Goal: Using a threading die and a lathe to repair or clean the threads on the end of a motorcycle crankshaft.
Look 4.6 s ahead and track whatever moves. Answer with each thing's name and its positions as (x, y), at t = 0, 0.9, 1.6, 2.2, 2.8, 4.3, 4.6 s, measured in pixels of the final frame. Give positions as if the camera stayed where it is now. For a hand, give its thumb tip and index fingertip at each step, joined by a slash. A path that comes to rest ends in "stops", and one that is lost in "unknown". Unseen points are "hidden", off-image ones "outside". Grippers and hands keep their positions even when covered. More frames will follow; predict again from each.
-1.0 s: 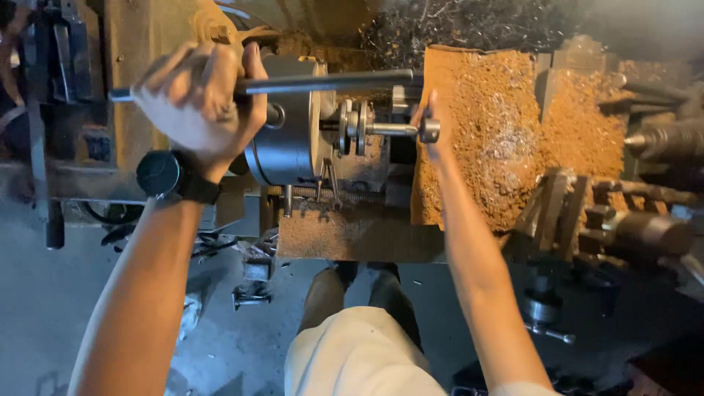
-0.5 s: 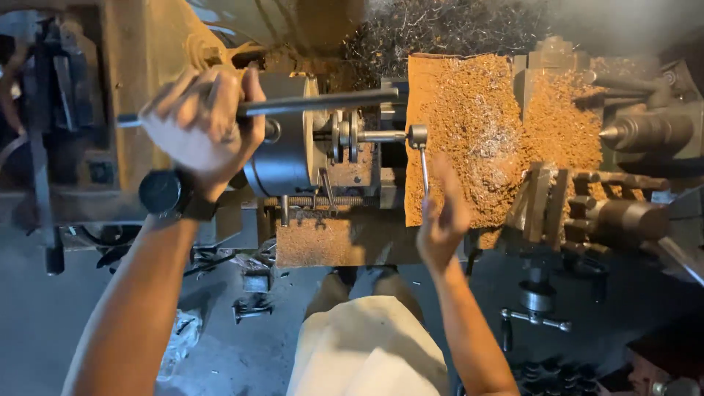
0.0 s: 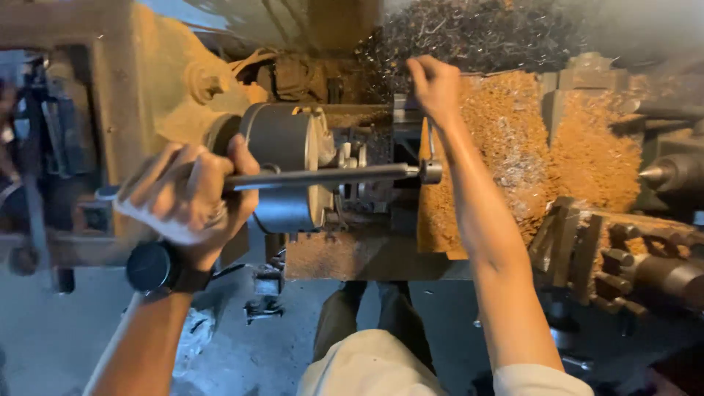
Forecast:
threading die holder with metal handle: (431, 151) (428, 170) (425, 176) (422, 166) (424, 169) (422, 189) (425, 201)
long T-handle chuck key: (262, 181) (243, 172) (239, 163) (241, 173) stops
left hand: (232, 147)/(214, 186) (226, 130)/(209, 172) (222, 135)/(208, 174) (223, 133)/(210, 183) (221, 131)/(208, 173) (221, 136)/(205, 176) (216, 139)/(204, 175)
right hand: (409, 71)/(407, 78) (421, 162)/(421, 155) (433, 190)/(410, 208) (439, 106)/(434, 112) (430, 135)/(409, 159) (426, 222)/(410, 228) (426, 266)/(434, 237)

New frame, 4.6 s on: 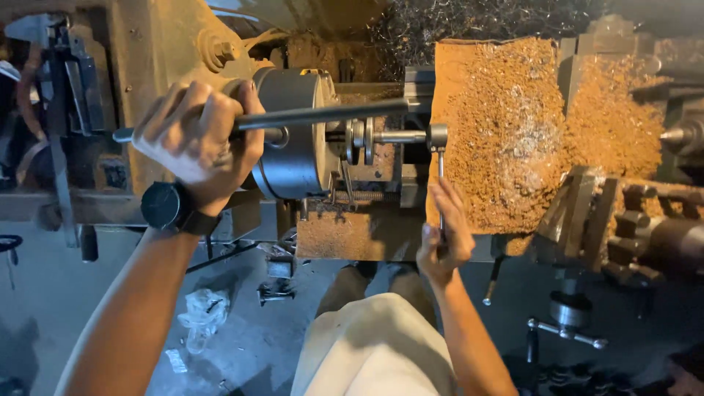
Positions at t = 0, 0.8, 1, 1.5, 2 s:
threading die holder with metal handle: (440, 157) (435, 158) (439, 142) (441, 152) (434, 157)
right hand: (440, 222)/(448, 194) (441, 202)/(437, 181) (496, 144)/(477, 100) (478, 194)/(481, 143) (443, 198)/(428, 179)

